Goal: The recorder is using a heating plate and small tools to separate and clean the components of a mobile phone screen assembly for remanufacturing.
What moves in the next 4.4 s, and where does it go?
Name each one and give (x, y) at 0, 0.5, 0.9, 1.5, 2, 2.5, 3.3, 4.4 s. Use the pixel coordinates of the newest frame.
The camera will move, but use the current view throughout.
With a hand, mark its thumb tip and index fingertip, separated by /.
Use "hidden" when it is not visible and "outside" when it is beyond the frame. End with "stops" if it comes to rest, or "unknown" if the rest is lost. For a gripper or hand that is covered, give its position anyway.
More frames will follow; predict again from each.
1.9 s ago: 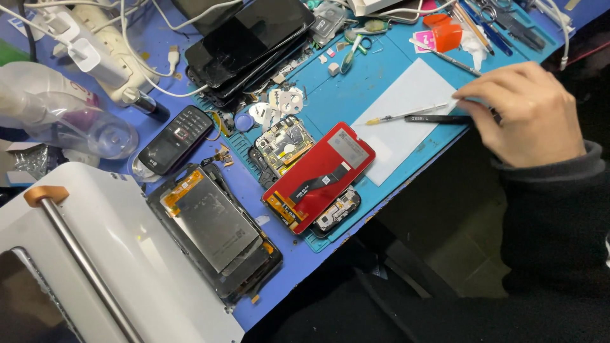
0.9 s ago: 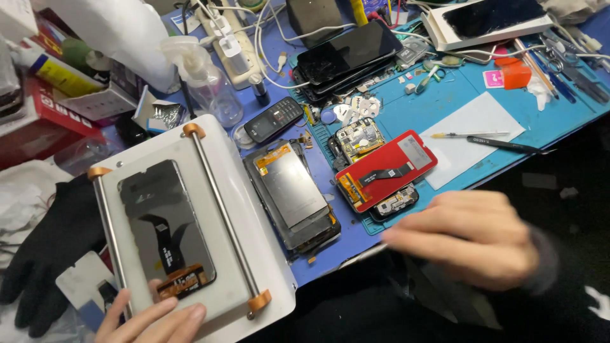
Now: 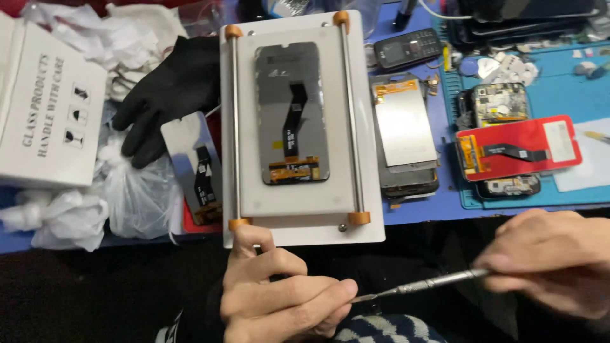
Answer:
metal flat-bladed pry tool: (438, 281) (472, 221) (422, 206) (388, 220) (380, 218) (389, 215) (436, 234) (428, 222)
left hand: (352, 299)/(351, 287) (305, 236)/(299, 214) (286, 187)/(298, 164) (298, 177)/(296, 161) (300, 181)/(300, 165) (301, 180)/(299, 163) (299, 172)/(298, 165) (296, 170)/(297, 167)
right hand: (486, 276)/(491, 257) (442, 218)/(435, 210) (410, 201)/(413, 190) (436, 250)/(414, 227) (425, 246)/(403, 224) (437, 240)/(414, 222) (441, 233)/(418, 222) (436, 224)/(417, 211)

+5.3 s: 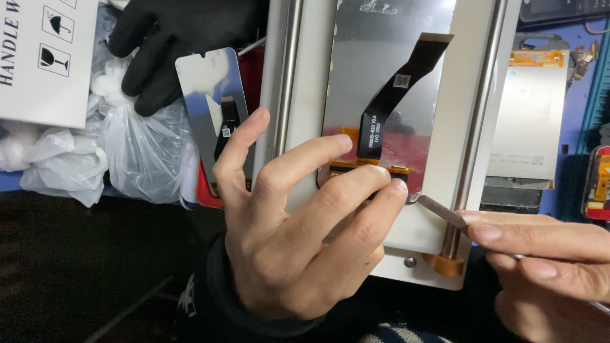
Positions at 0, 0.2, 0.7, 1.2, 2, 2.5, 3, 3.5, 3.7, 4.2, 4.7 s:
metal flat-bladed pry tool: (517, 256) (522, 249) (523, 247) (522, 247) (520, 259) (523, 256) (522, 256) (522, 249) (530, 256) (522, 254) (522, 248)
left hand: (387, 189)/(398, 186) (383, 192)/(397, 188) (384, 191)/(397, 187) (382, 194)/(398, 188) (384, 193)/(397, 188) (385, 193)/(396, 188) (383, 194)/(394, 188) (374, 200)/(394, 185) (374, 203)/(396, 185) (378, 198)/(395, 185) (380, 196)/(394, 184)
right hand: (523, 259)/(507, 238) (538, 252)/(500, 228) (541, 251)/(494, 228) (538, 252)/(491, 229) (511, 268)/(526, 243) (536, 257)/(493, 235) (538, 255)/(503, 238) (540, 254)/(498, 229) (540, 256)/(497, 231) (535, 257)/(501, 232) (538, 258)/(511, 232)

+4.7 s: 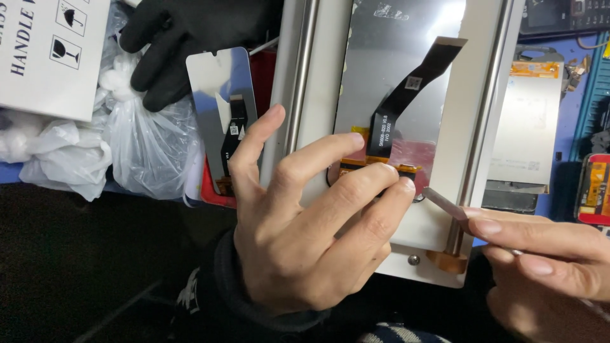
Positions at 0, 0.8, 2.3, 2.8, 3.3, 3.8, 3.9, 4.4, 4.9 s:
metal flat-bladed pry tool: (516, 252) (521, 265) (533, 252) (528, 248) outside (537, 266) (527, 267) (526, 264) (525, 248)
left hand: (390, 195)/(404, 183) (391, 196)/(405, 182) (379, 210)/(400, 183) (380, 209)/(406, 183) (375, 239)/(402, 203) (391, 222)/(423, 188) (391, 218)/(418, 185) (382, 212)/(404, 187) (376, 209)/(398, 188)
right hand: (531, 261)/(505, 235) (541, 266)/(502, 236) (530, 248)/(501, 220) (540, 259)/(521, 240) (509, 282)/(566, 298) (574, 299)/(564, 284) (542, 284)/(547, 270) (545, 278)/(505, 247) (539, 268)/(533, 242)

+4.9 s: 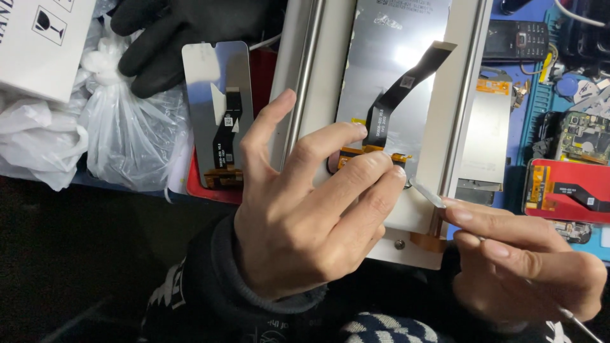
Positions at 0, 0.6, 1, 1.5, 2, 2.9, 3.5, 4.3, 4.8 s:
metal flat-bladed pry tool: (482, 239) (485, 245) (478, 244) (483, 250) (475, 244) (495, 240) (493, 240) (494, 240) (486, 235)
right hand: (493, 256)/(489, 233) (491, 250)/(460, 220) (497, 257)/(476, 233) (494, 256)/(462, 226) (489, 250)/(461, 224) (503, 245)/(467, 221) (493, 249)/(477, 219) (500, 240)/(458, 220) (481, 244)/(476, 228)

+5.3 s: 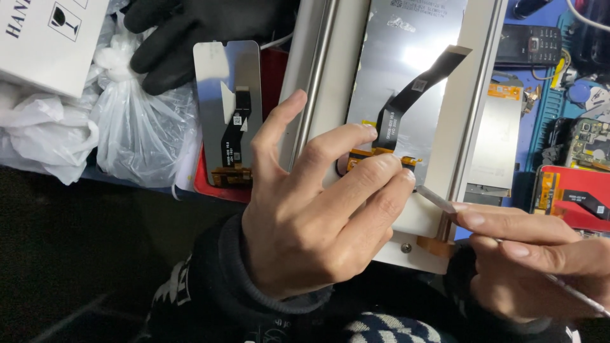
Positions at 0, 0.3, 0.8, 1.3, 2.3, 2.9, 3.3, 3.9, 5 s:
metal flat-bladed pry tool: (498, 241) (496, 241) (511, 243) (493, 240) (502, 241) (500, 239) (500, 239) (512, 239) (509, 240)
right hand: (502, 249)/(470, 224) (503, 243)/(466, 219) (487, 249)/(480, 216) (496, 246)/(467, 220) (475, 229)/(475, 220) (476, 244)/(478, 218) (482, 249)/(477, 224) (492, 240)/(492, 226) (478, 235)/(486, 221)

